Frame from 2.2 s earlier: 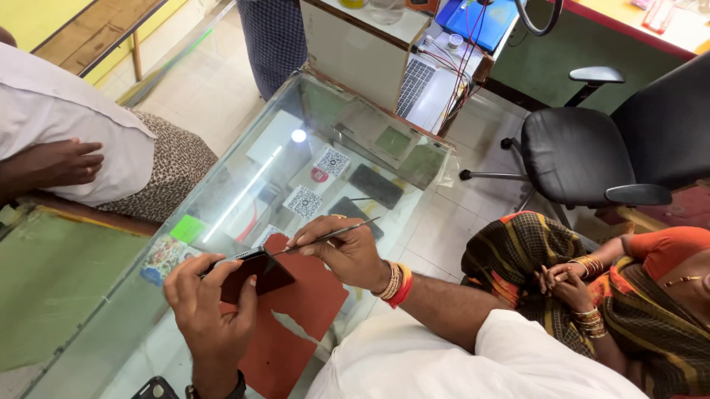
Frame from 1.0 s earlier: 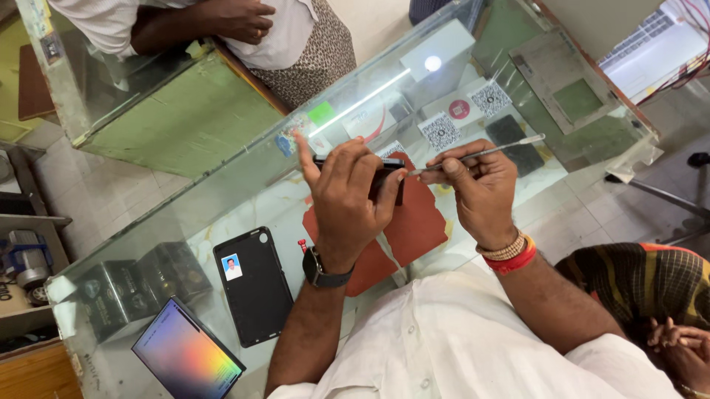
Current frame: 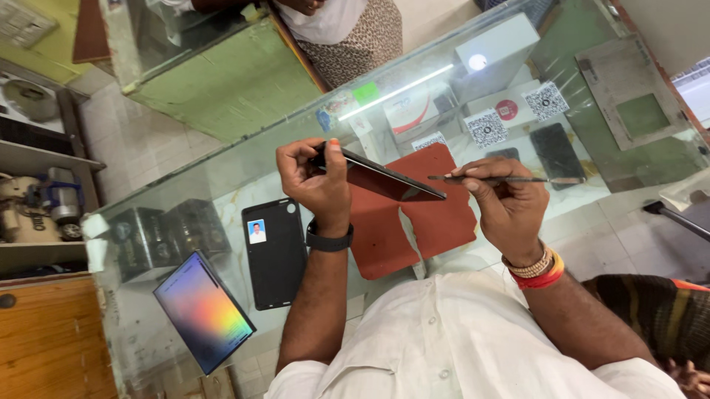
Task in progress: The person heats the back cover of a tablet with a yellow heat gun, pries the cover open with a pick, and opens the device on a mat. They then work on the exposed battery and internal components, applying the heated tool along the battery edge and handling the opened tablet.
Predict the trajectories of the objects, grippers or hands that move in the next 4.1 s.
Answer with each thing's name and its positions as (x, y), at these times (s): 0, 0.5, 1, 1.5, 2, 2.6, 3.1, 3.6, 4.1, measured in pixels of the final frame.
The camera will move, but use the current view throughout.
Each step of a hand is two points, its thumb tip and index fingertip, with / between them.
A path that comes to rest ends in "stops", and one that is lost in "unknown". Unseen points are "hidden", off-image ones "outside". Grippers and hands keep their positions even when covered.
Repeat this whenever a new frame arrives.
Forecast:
black tablet body with yellow-edged battery: (379, 174) (391, 187) (362, 188) (384, 188) (385, 184) stops
tablet display panel with orange flex cable: (378, 180) (390, 191) (361, 192) (384, 193) (388, 196) (389, 203) (387, 207) stops
thin metal pry tool: (505, 180) (496, 207) (436, 199) (479, 172) (501, 169) (535, 189) (539, 193) (536, 185) (483, 172)
left hand: (332, 142)/(313, 152) (333, 171)/(328, 180) (327, 177)/(323, 185) (327, 181)/(322, 186) (326, 184)/(327, 180) (326, 190)/(328, 182) (324, 196)/(324, 181) stops
right hand: (468, 178)/(471, 174) (455, 199)/(460, 196) (412, 194)/(410, 193) (441, 184)/(440, 184) (463, 181)/(466, 176) (515, 191)/(515, 196) (511, 200)/(511, 199) (512, 187)/(501, 186) (455, 183)/(450, 168)

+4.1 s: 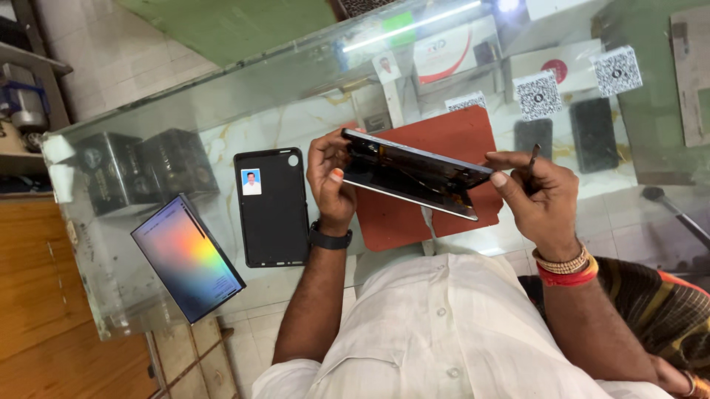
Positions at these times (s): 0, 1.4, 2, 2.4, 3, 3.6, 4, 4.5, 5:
black tablet body with yellow-edged battery: (418, 162) (394, 161) (438, 163) (427, 178) (425, 187) (425, 185) (424, 183) (435, 180) (427, 183)
tablet display panel with orange flex cable: (408, 191) (399, 210) (384, 231) (356, 234) (351, 226) (344, 229) (339, 230) (317, 229) (332, 222)
thin metal pry tool: (531, 166) (481, 192) (530, 182) hidden hidden (476, 224) (475, 226) (486, 234) (471, 234)
left hand: (337, 170)/(341, 140) (375, 206)/(333, 183) (366, 229)/(345, 204) (342, 230)/(327, 204) (346, 235)/(325, 201) (335, 238)/(311, 201) (330, 237)/(305, 201) (307, 233)/(291, 198) (326, 229)/(299, 196)
right hand: (495, 173)/(492, 154) (484, 198)/(481, 186) (503, 193)/(490, 191) (484, 219)/(471, 224) (465, 244)/(466, 240) (440, 237)/(444, 235) (440, 237)/(444, 235) (450, 234)/(452, 234) (442, 243)/(464, 237)

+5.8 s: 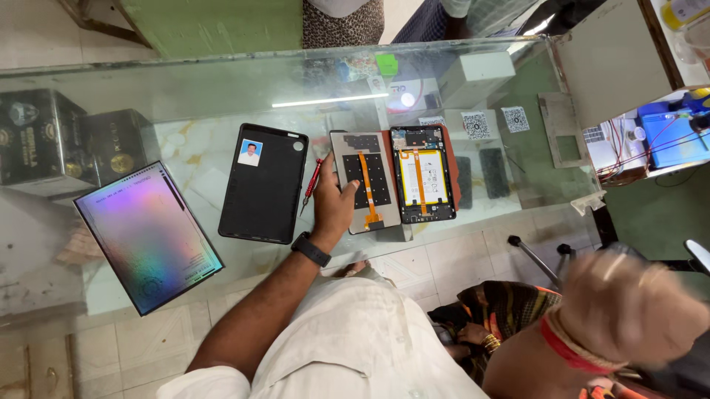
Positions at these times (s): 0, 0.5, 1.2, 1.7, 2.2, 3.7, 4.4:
tablet display panel with orange flex cable: (365, 181) (364, 181) (357, 179) (350, 181) (395, 174) (459, 174) (520, 146)
thin metal pry tool: hidden hidden (508, 213) (485, 194) (503, 176) hidden (563, 145)
left hand: (357, 181)/(337, 149) (355, 176)/(338, 150) (347, 177)/(328, 148) (341, 180)/(322, 149) (385, 182)/(371, 153) (424, 175)/(407, 149) (403, 184)/(387, 155)
right hand: (655, 343)/(642, 343) (606, 271)/(596, 265) (502, 234)/(501, 218) (475, 200)/(481, 192) (494, 174)/(492, 165) (498, 188)/(494, 182) (547, 161)/(546, 160)

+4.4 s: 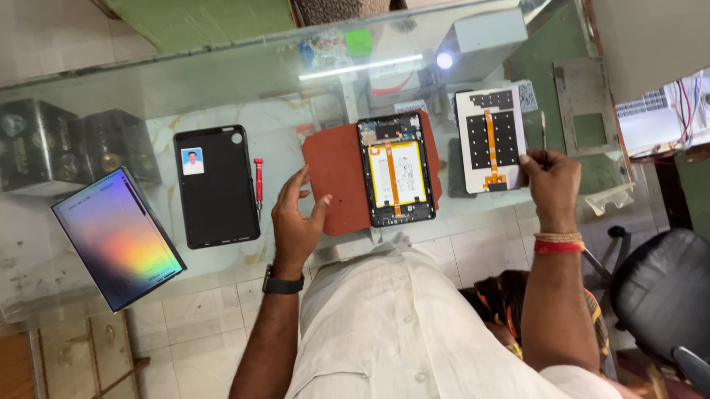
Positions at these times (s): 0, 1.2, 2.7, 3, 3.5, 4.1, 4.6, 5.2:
thin metal pry tool: (544, 139) hidden outside (673, 178) (523, 139) (460, 241) (440, 237) (403, 130)
left hand: (327, 198)/(307, 167) (351, 205)/(352, 201) (294, 194)/(199, 200) (328, 202)/(324, 208) (340, 223)/(331, 213) (376, 170)/(368, 113) (359, 145)/(355, 110) (362, 129)/(371, 112)
right hand: (523, 158)/(524, 156) (628, 240)/(629, 243) outside (486, 168)/(495, 140) (502, 155)/(497, 152) (446, 226)/(449, 220) (424, 219)/(429, 217) (400, 135)/(400, 133)

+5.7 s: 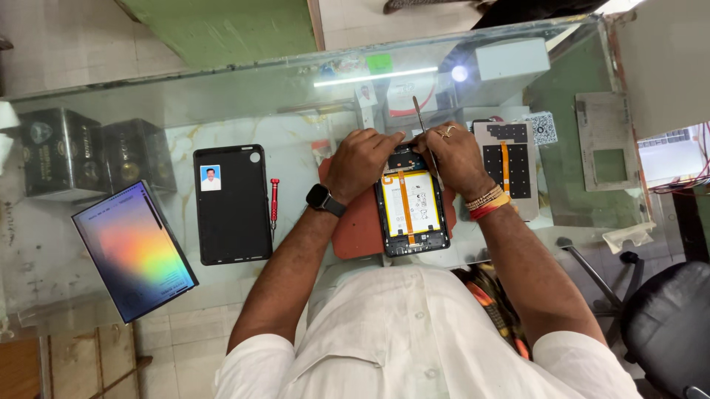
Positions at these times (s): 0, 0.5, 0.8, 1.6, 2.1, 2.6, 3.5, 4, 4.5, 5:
thin metal pry tool: (426, 139) (421, 138) (419, 140) (421, 138) (421, 138) (420, 131) hidden hidden hidden (459, 209)
left hand: (386, 150)/(401, 132) (387, 146)/(402, 126) (391, 148)/(401, 130) (389, 150)/(397, 136) (390, 150)/(397, 136) (390, 148)/(397, 137) (378, 166)/(384, 159) (375, 185)/(388, 173) (385, 177)/(389, 170) (382, 166)/(387, 154)
right hand: (422, 148)/(426, 147) (414, 147)/(419, 144) (412, 147)/(418, 146) (410, 145)/(420, 145) (414, 146)/(422, 146) (413, 146)/(419, 147) (671, 308)/(641, 298) unknown

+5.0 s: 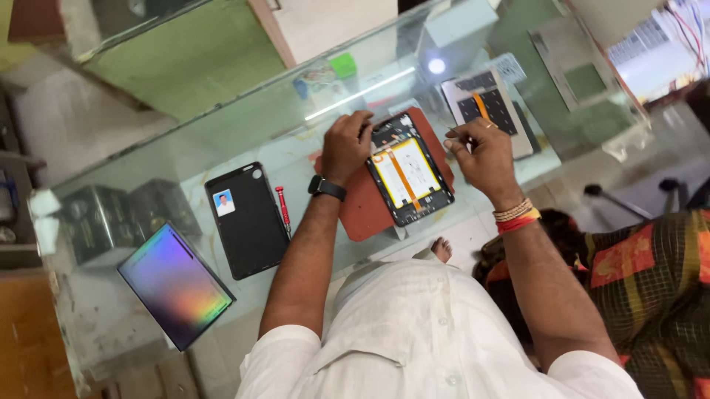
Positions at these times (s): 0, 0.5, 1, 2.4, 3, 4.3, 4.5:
thin metal pry tool: (457, 139) (383, 108) (385, 114) (385, 122) (429, 60) hidden hidden
left hand: (375, 121)/(375, 107) (368, 111)/(367, 87) (369, 106)/(364, 85) (367, 107)/(364, 80) (380, 113)/(376, 101) (368, 122)/(365, 98) (368, 121)/(365, 101)
right hand: (448, 143)/(451, 136) (392, 108)/(384, 103) (392, 107)/(385, 100) (385, 105)/(383, 97) (426, 68)/(429, 66) (390, 103)/(395, 96) (396, 96)/(400, 87)

